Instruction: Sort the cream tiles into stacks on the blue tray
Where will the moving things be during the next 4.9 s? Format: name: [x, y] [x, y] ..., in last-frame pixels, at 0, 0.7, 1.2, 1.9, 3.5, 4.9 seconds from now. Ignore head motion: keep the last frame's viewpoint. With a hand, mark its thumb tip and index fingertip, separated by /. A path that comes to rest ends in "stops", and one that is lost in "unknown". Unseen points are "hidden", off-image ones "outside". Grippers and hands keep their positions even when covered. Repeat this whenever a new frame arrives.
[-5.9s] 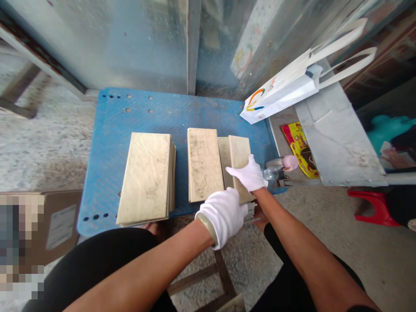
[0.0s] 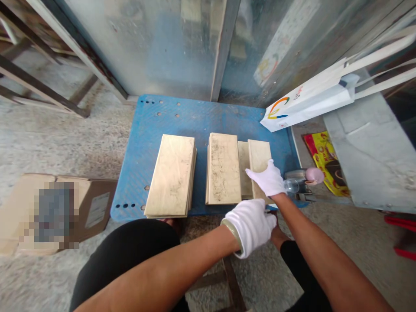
small cream tile: [261, 166] [251, 165] stops
small cream tile: hidden hidden hidden hidden [300, 249] [265, 172]
left hand: [274, 224]/[265, 220] [243, 242]/[249, 216] [247, 247]/[249, 226] [252, 229]/[244, 225] [270, 255]/[265, 251] [272, 215]/[261, 207]
right hand: [248, 170]/[271, 162] [239, 166]/[261, 158] [253, 164]/[269, 161] [245, 233]/[276, 222] [288, 247]/[330, 233] [250, 177]/[273, 168]

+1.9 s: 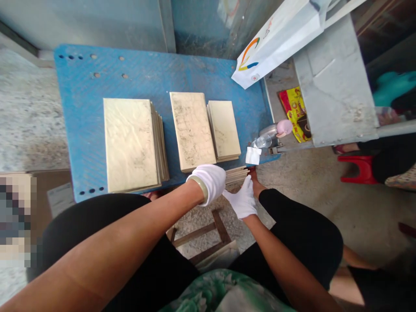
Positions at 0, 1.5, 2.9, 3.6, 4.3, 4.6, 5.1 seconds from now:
small cream tile: hidden [264, 190] [231, 128] [221, 125] stops
left hand: [224, 184]/[218, 182] [240, 200]/[237, 199] [238, 166]/[230, 163] [215, 199]/[215, 186] [218, 195]/[217, 189] [222, 189]/[217, 186] [224, 183]/[215, 181]
right hand: [224, 191]/[250, 176] [254, 191]/[289, 172] [220, 138]/[244, 126] [211, 132]/[236, 120] unknown

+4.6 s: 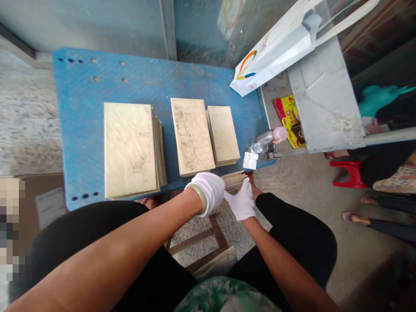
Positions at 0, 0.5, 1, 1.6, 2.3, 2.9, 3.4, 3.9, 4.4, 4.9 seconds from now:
small cream tile: hidden hidden [233, 188] [246, 194] [240, 178] [241, 158] [227, 134] [224, 133] stops
left hand: [222, 194]/[216, 191] [224, 188]/[214, 185] [223, 191]/[215, 188] [224, 206]/[221, 202] [241, 185]/[233, 190] [239, 163]/[232, 165] [224, 183]/[217, 169] [219, 187]/[216, 166] [217, 188]/[216, 168] [219, 194]/[214, 177]
right hand: [225, 191]/[248, 178] [221, 190]/[236, 180] [222, 191]/[244, 180] [237, 197]/[260, 184] [234, 201]/[260, 179] [227, 176]/[251, 154] [216, 143]/[240, 129] [211, 139]/[235, 127] [219, 127]/[238, 123] [253, 128]/[256, 119]

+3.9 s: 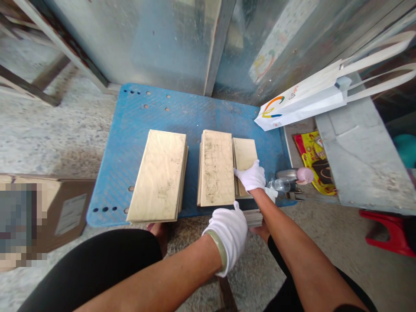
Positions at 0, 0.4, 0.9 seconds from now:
left hand: [242, 230]/[239, 203] [239, 230]/[238, 205] [239, 237]/[235, 214]
right hand: [234, 170]/[259, 161] [245, 160]/[263, 158] [291, 176]/[290, 165]

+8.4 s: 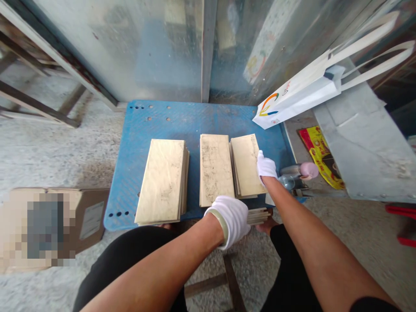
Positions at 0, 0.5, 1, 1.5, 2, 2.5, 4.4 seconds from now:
small cream tile: hidden hidden hidden hidden hidden [253, 221] [261, 183]
left hand: [251, 227]/[240, 219] [251, 226]/[240, 217] [251, 223]/[238, 214] [251, 222]/[237, 209] [254, 226]/[240, 214] [256, 226]/[242, 213] [263, 185]/[254, 186]

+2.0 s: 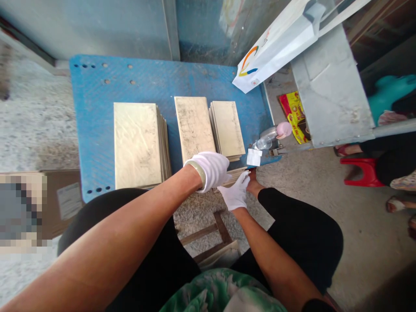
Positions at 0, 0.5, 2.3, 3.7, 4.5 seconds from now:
small cream tile: hidden [235, 181] [239, 143] [228, 128] [228, 128]
left hand: [232, 177]/[220, 171] [233, 177]/[222, 170] [238, 139]/[231, 143] [215, 187]/[214, 183] [226, 176]/[218, 172]
right hand: [219, 184]/[248, 171] [225, 183]/[246, 173] [224, 158]/[252, 133] [229, 124]/[248, 117] [222, 183]/[250, 171]

